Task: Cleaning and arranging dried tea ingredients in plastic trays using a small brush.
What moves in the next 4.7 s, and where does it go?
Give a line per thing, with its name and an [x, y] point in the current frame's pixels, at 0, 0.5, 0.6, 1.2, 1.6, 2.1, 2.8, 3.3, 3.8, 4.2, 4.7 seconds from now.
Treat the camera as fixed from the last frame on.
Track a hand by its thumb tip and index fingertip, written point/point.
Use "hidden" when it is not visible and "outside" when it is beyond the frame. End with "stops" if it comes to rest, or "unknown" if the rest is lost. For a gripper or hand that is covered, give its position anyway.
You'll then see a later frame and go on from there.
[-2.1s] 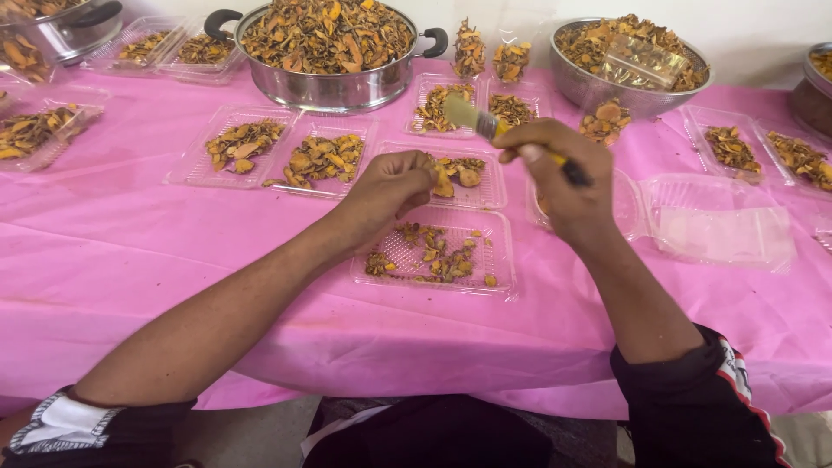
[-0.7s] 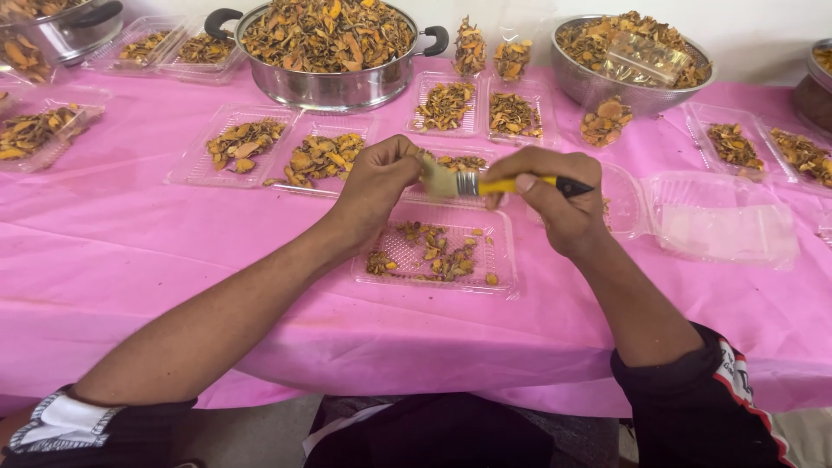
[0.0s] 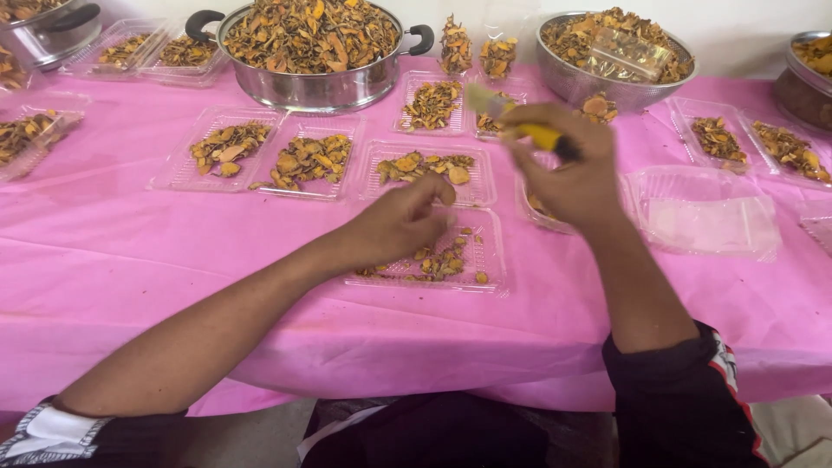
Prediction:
small brush with yellow handle: [525, 125] [575, 117] [557, 124] [522, 152] [484, 182] [505, 161] [479, 164] [492, 174] [483, 200] [478, 174] [560, 174]
small dried brown root piece: hidden hidden hidden [412, 161] [406, 156] [415, 158] [441, 171] [415, 163] [405, 158] [448, 181] hidden
left hand: [444, 219]/[451, 216] [444, 268]/[443, 277] [447, 261]/[454, 261] [411, 148]/[415, 166] [420, 138]/[421, 162] [409, 147]/[411, 164] [426, 165]/[438, 181] [414, 169]/[410, 177] [397, 153]/[400, 163] [432, 195]/[433, 199] [360, 238]/[354, 209]
right hand: [505, 142]/[501, 122] [562, 114]/[552, 115] [547, 123]/[533, 119] [525, 160]/[518, 127] [483, 189]/[472, 173] [501, 164]/[482, 164] [458, 176]/[459, 182] [490, 178]/[476, 150] [478, 189]/[451, 192] [452, 186]/[442, 172] [544, 190]/[531, 178]

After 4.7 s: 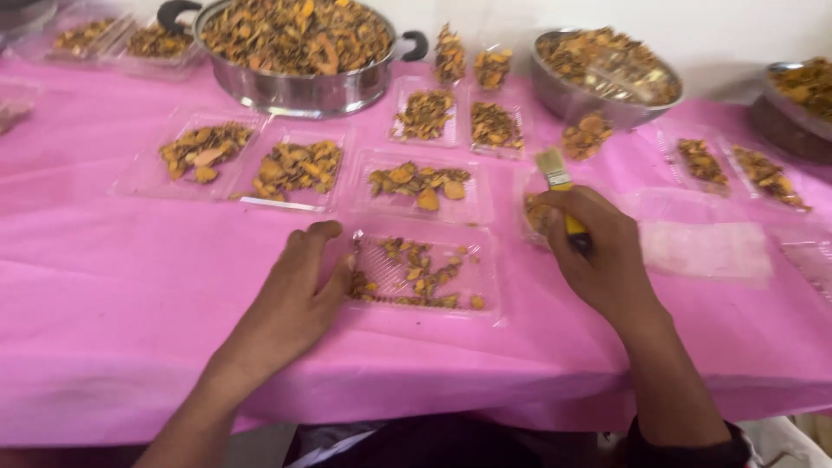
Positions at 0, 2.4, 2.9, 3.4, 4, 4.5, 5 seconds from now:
small brush with yellow handle: [566, 199] [526, 287] [535, 245] [554, 271] [500, 245] [515, 237] [507, 246]
left hand: [352, 261]/[344, 227] [284, 302]/[289, 297] unknown
right hand: [548, 214]/[535, 201] [537, 286]/[533, 272] [548, 261]/[532, 236] [542, 286]/[510, 281] [468, 285]/[467, 291] [459, 257]/[457, 249] [475, 255]/[467, 248]

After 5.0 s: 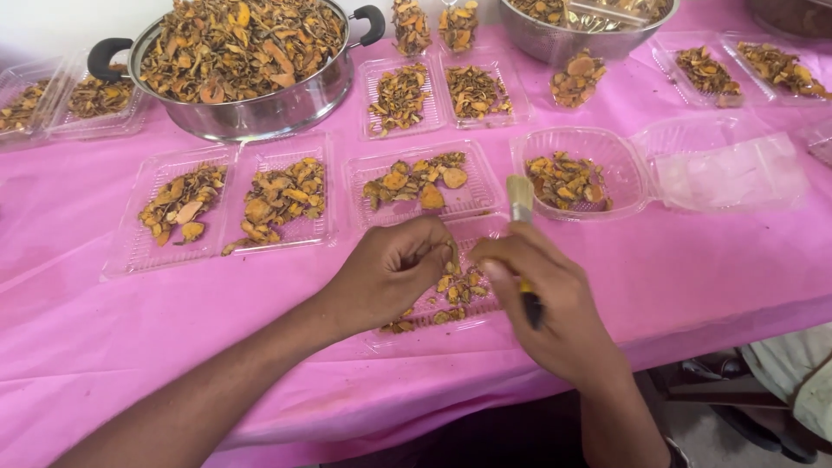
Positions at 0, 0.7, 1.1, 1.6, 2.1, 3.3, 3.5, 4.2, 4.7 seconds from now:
small brush with yellow handle: [525, 252] [543, 300] [520, 263] [499, 240] [608, 259] [518, 232] [631, 161] [500, 213] [495, 220]
thin dried root sliver: [454, 257] [446, 238] [450, 240] [458, 246] [453, 228] [477, 247] [573, 171] hidden hidden
left hand: [447, 252]/[439, 273] [438, 234]/[426, 255] [440, 227]/[420, 256] [447, 249]/[458, 252] [439, 239]/[429, 254] [452, 260]/[448, 261] [430, 242]/[432, 235] [430, 248]/[424, 258] [443, 255]/[444, 253]
right hand: [493, 271]/[481, 262] [590, 330]/[542, 282] [489, 285]/[486, 266] [471, 253]/[469, 243] [647, 283]/[614, 249] [509, 241]/[504, 232] [596, 164]/[604, 160] [482, 267]/[478, 266] [464, 253]/[453, 249]

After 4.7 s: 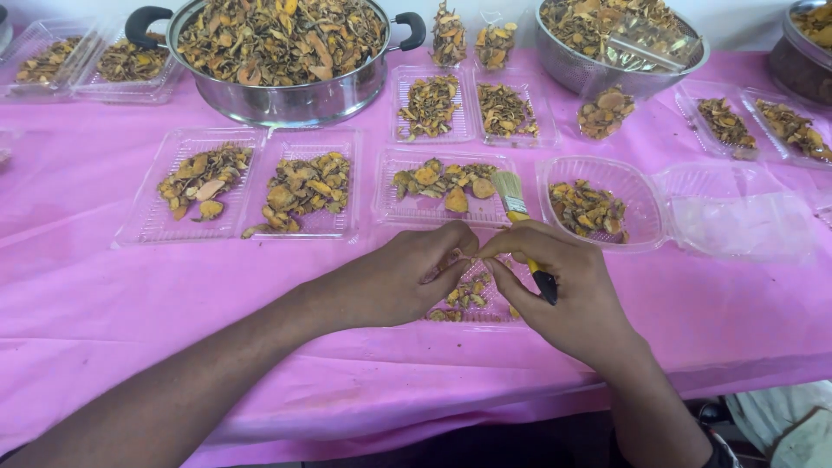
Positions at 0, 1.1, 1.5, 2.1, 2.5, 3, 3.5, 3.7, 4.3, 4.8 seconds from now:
small brush with yellow handle: [525, 237] [532, 315] [497, 257] [516, 258] [544, 314] [567, 281] [556, 227] [641, 185] [525, 249] [520, 254]
small dried yellow root piece: [474, 257] [460, 240] [475, 264] [479, 257] [458, 240] [468, 243] hidden hidden hidden hidden
small dried orange root chip: hidden hidden hidden hidden hidden hidden hidden hidden [455, 281] [484, 257]
left hand: [466, 264]/[466, 263] [455, 238]/[446, 254] [469, 256]/[469, 271] [471, 259]/[470, 272] [460, 252]/[458, 261] [460, 243]/[453, 261] [466, 272]/[457, 272] [453, 288]/[422, 295] [449, 283]/[438, 287] [469, 258]/[466, 269]
right hand: [489, 264]/[480, 259] [570, 334]/[530, 311] [474, 273]/[477, 257] [478, 263]/[489, 253] [575, 330]/[557, 299] [564, 289]/[544, 271] [539, 238]/[523, 233] [614, 194]/[611, 195] [498, 271]/[496, 260] [493, 269]/[491, 268]

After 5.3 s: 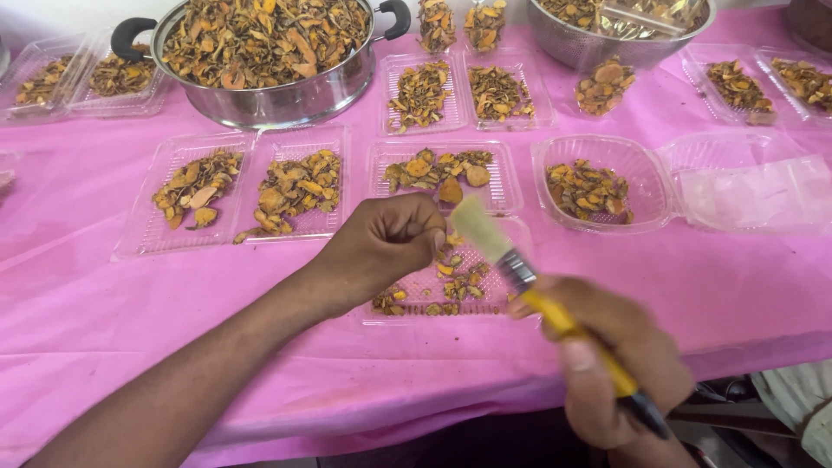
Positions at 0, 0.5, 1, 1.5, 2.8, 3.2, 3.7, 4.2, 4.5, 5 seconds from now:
small brush with yellow handle: [549, 308] [535, 314] [551, 294] [545, 239] [588, 299] [542, 235] [650, 144] [487, 215] [493, 209] [506, 213]
left hand: [441, 241]/[420, 255] [435, 243]/[429, 255] [432, 256]/[430, 260] [435, 236]/[429, 253] [450, 243]/[431, 265] [456, 254]/[455, 272] [419, 231]/[421, 232] [414, 228]/[416, 238] [428, 253]/[437, 249] [447, 233]/[440, 248]
right hand: [573, 330]/[535, 318] [552, 323]/[523, 291] [571, 316]/[544, 279] [459, 270]/[463, 243] [639, 330]/[594, 287] [523, 269]/[510, 251] [622, 149]/[618, 154] [457, 271]/[444, 265] [461, 264]/[459, 256] [462, 248]/[457, 241]

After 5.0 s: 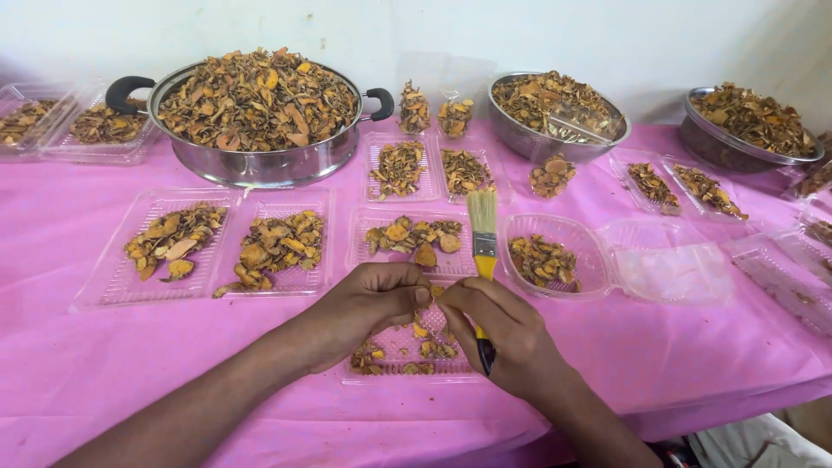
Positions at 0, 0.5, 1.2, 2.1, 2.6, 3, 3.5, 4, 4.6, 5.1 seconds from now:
small brush with yellow handle: [485, 278] [520, 325] [501, 356] [498, 301] [559, 327] [544, 350] [482, 299] [584, 244] [474, 303] [470, 301]
small dried yellow-brown root chip: [435, 291] [427, 288] [418, 282] [444, 320] [445, 301] [442, 301] [452, 310] hidden hidden hidden
left hand: [430, 293]/[423, 307] [417, 292]/[394, 301] [404, 288]/[394, 297] [439, 321]/[429, 337] [435, 300]/[422, 321] [433, 301]/[415, 319] [444, 313]/[449, 326] [417, 294]/[418, 302] [419, 304]/[407, 316] [423, 310]/[413, 326]
right hand: [446, 308]/[443, 301] [592, 373]/[518, 302] [529, 372]/[483, 360] [452, 329]/[452, 320] [617, 358]/[550, 305] [604, 383]/[531, 343] [461, 316]/[458, 306] [563, 244]/[561, 258] [452, 349]/[444, 348] [450, 346]/[442, 346]

